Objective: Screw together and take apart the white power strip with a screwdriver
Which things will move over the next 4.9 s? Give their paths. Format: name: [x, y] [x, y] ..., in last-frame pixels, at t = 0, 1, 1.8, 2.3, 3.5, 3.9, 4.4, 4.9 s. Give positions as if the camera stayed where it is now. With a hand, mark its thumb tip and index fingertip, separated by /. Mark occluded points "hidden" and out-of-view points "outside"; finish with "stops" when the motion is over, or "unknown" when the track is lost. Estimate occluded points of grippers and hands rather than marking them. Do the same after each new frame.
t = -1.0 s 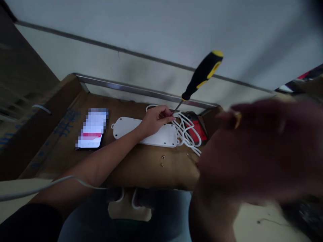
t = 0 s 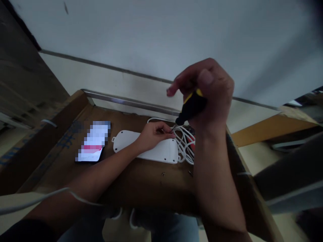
black and yellow screwdriver: [189, 110] [190, 106] [183, 108] [194, 108] [189, 105] [195, 108] [201, 111] [199, 108]
left hand: [177, 137]/[168, 135] [175, 136]/[172, 134] [171, 137]/[169, 135] [172, 137]/[170, 137] [174, 145]/[173, 128] [156, 162]/[164, 137] stops
right hand: [193, 73]/[183, 88] [204, 54]/[190, 81] [189, 82]/[185, 80] [205, 96]/[201, 80] [183, 109]/[186, 104] [186, 110]/[191, 110] [191, 112]/[206, 98] [197, 111]/[203, 99]

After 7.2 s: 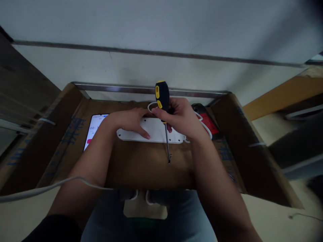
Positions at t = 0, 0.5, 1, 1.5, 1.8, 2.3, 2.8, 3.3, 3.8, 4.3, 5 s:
black and yellow screwdriver: [163, 108] [186, 94] [195, 92] [197, 90] [194, 90] [194, 89] [190, 86] [150, 63] [166, 76] [161, 75] [153, 73]
small dark screw: [170, 161] [154, 148] [145, 127] [145, 122] [145, 121] [145, 121] [143, 121] [131, 119] [128, 122] [125, 124] [122, 123]
right hand: [151, 110]/[158, 115] [178, 82]/[180, 98] [195, 77]/[191, 92] [196, 76]/[193, 91] [192, 74]/[190, 92] [191, 77]/[188, 92] [173, 82]/[178, 89] [130, 64]/[147, 57] [138, 67]/[171, 61] [139, 71]/[169, 49] [156, 63]/[153, 45]

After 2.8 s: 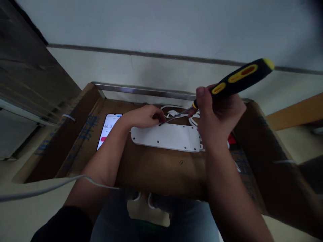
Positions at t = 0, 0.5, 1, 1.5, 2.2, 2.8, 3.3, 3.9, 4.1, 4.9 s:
black and yellow screwdriver: [217, 91] [175, 66] [194, 81] [189, 79] [180, 77] [179, 81] [180, 79] [191, 83] [180, 79] [178, 80]
small dark screw: [160, 124] [155, 122] [152, 126] [149, 127] [146, 126] stops
left hand: [156, 123]/[164, 123] [172, 110]/[162, 109] [178, 116]/[170, 110] [177, 110]/[166, 107] [176, 106]/[168, 108] [174, 109]/[168, 110] [173, 113]/[168, 111] [178, 116]/[167, 112] [174, 114]/[164, 111] [169, 121]/[167, 117]
right hand: [199, 87]/[201, 94] [159, 67]/[173, 61] [170, 71]/[205, 66] [172, 75]/[204, 53] [191, 68]/[186, 49] [184, 71]/[194, 49] [181, 78]/[192, 44] [171, 77]/[199, 63] [183, 77]/[182, 45] [162, 83]/[178, 62]

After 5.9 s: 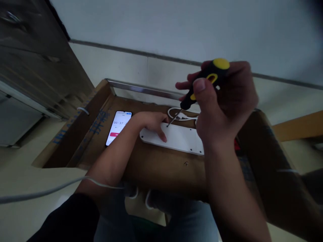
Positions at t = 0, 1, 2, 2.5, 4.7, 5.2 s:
black and yellow screwdriver: [196, 93] [194, 93] [195, 94] [213, 104] [206, 115] [201, 116]
right hand: [198, 82]/[205, 78] [214, 75]/[203, 70] [206, 64]/[199, 74] unknown

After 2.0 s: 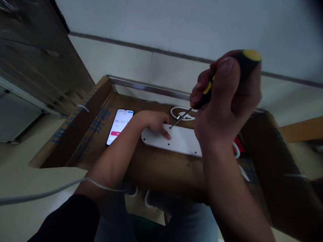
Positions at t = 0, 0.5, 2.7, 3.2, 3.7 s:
black and yellow screwdriver: [208, 93] [231, 104] [227, 117] [222, 118] [218, 110]

